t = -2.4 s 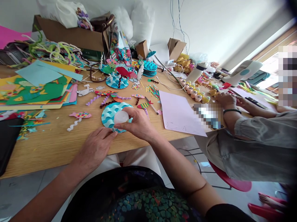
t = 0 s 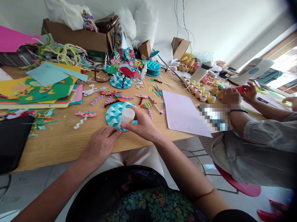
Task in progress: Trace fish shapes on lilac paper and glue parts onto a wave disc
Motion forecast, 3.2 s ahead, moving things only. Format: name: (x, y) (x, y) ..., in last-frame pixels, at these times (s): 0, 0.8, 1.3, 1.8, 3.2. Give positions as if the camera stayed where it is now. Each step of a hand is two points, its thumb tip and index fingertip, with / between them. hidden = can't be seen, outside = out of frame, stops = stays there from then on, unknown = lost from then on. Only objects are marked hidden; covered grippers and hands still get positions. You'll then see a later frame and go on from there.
small white glue bottle: (127, 118) (126, 117) (127, 115) (127, 115) (140, 112)
right hand: (120, 126)/(123, 116) (119, 124)/(125, 119) (119, 121)/(125, 117) (119, 122)/(125, 117) (131, 119)/(136, 112)

